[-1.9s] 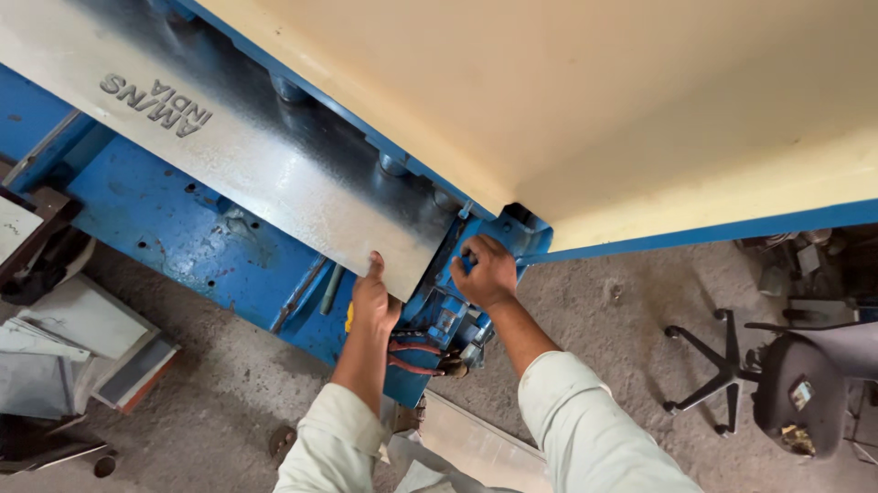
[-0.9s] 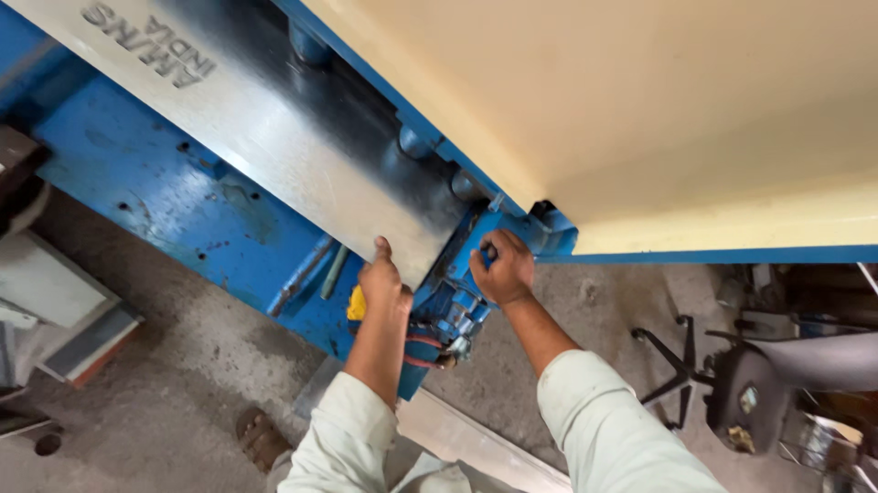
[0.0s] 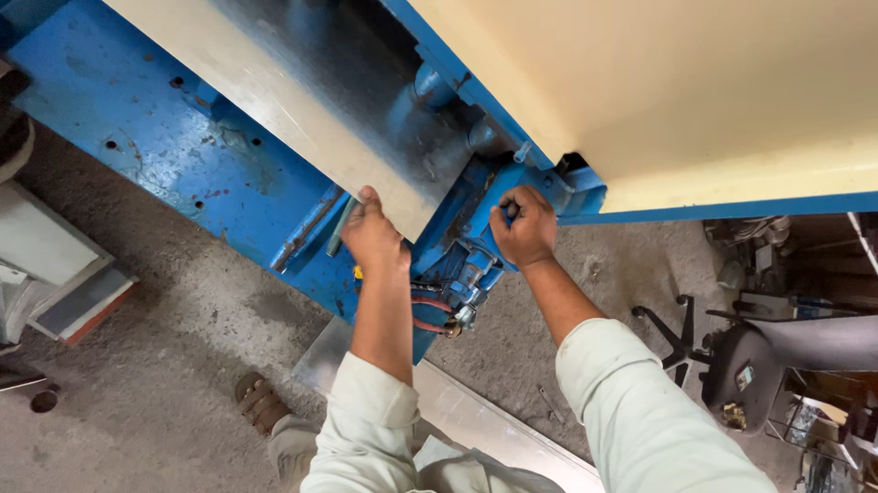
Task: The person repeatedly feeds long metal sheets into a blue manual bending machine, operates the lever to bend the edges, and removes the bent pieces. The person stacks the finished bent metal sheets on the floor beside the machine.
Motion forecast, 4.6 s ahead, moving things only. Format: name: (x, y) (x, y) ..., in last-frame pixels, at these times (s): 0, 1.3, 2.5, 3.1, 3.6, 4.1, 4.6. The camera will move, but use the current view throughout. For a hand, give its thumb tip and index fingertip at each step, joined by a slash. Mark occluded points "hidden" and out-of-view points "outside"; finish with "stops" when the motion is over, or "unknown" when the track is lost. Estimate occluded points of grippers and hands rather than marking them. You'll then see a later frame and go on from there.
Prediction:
long galvanized metal sheet stamped AM/NS INDIA: (295, 89) (251, 36) (234, 42) (206, 24) (211, 12) (197, 14) (199, 6)
left hand: (365, 190)/(382, 197) (366, 180)/(388, 184) (324, 234)/(350, 194) (390, 236)/(361, 201) (317, 188)/(358, 177) (320, 182)/(362, 177) (313, 182)/(348, 187)
right hand: (494, 211)/(504, 210) (492, 211)/(504, 209) (495, 208)/(505, 205) (477, 207)/(490, 203) (428, 200)/(451, 179) (437, 176)/(423, 184) (437, 184)/(423, 185)

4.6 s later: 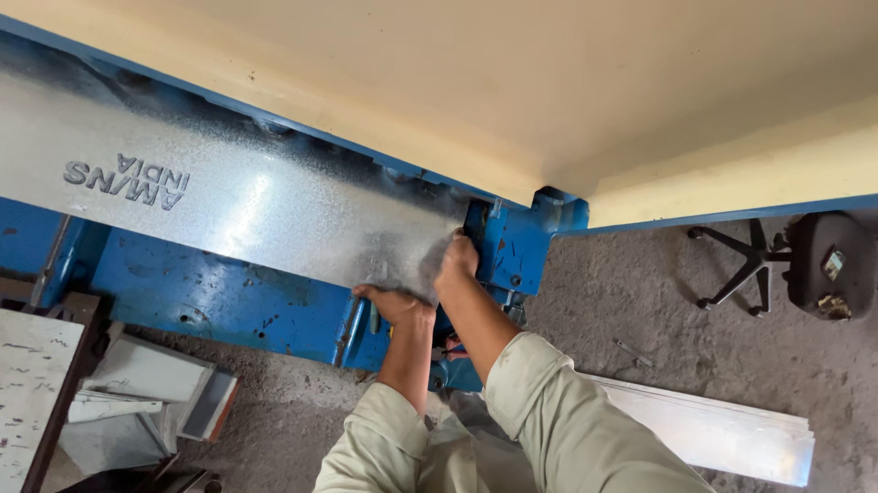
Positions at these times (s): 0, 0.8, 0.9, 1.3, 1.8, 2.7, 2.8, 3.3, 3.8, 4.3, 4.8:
long galvanized metal sheet stamped AM/NS INDIA: (213, 185) (165, 183) (166, 205) (115, 251) (130, 301) (130, 288) (124, 290) (121, 294) (123, 287) (114, 297) (130, 273)
red-handled tin snips: (453, 349) (453, 349) (453, 349) (453, 349) (443, 352) (446, 370) (445, 370) (444, 364) (454, 368) (454, 366) (484, 357)
left hand: (354, 285)/(383, 267) (383, 296)/(393, 302) (375, 307)/(389, 311) (287, 409)/(311, 414) (264, 462)/(291, 470) (269, 448)/(288, 448) (269, 451)/(289, 450) (271, 455)/(290, 451) (266, 451)/(284, 453) (264, 461)/(287, 456) (296, 425)/(306, 419)
right hand: (458, 231)/(446, 236) (447, 255)/(446, 260) (443, 268)/(439, 275) (409, 362)/(410, 369) (470, 368)/(456, 346) (479, 392)/(452, 376) (477, 388)/(450, 375) (478, 384)/(446, 376) (468, 385)/(459, 386) (465, 379)/(457, 382) (489, 381)/(483, 367)

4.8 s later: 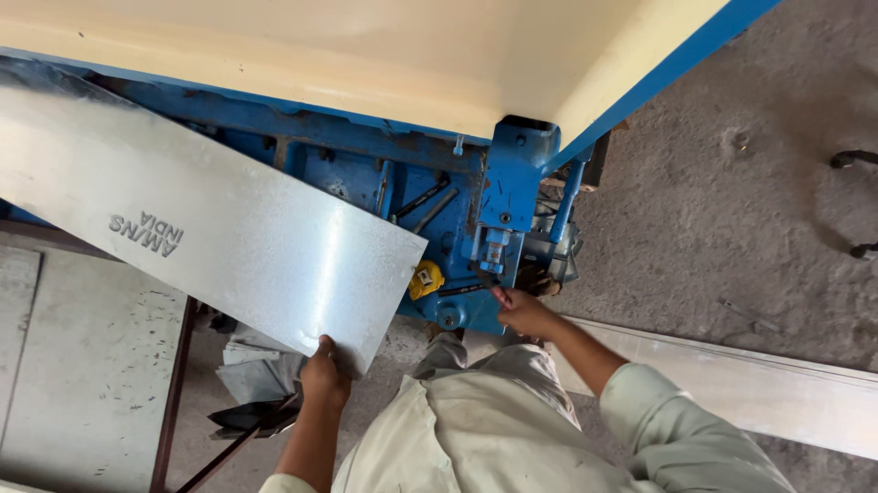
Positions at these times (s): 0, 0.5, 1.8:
long galvanized metal sheet stamped AM/NS INDIA: (185, 212) (194, 162) (248, 114)
red-handled tin snips: (499, 294) (466, 284) (451, 251)
left hand: (320, 340)/(332, 338) (347, 289)/(352, 304) (396, 198)/(399, 206)
right hand: (498, 315)/(496, 304) (466, 305)/(476, 276) (466, 164)/(476, 162)

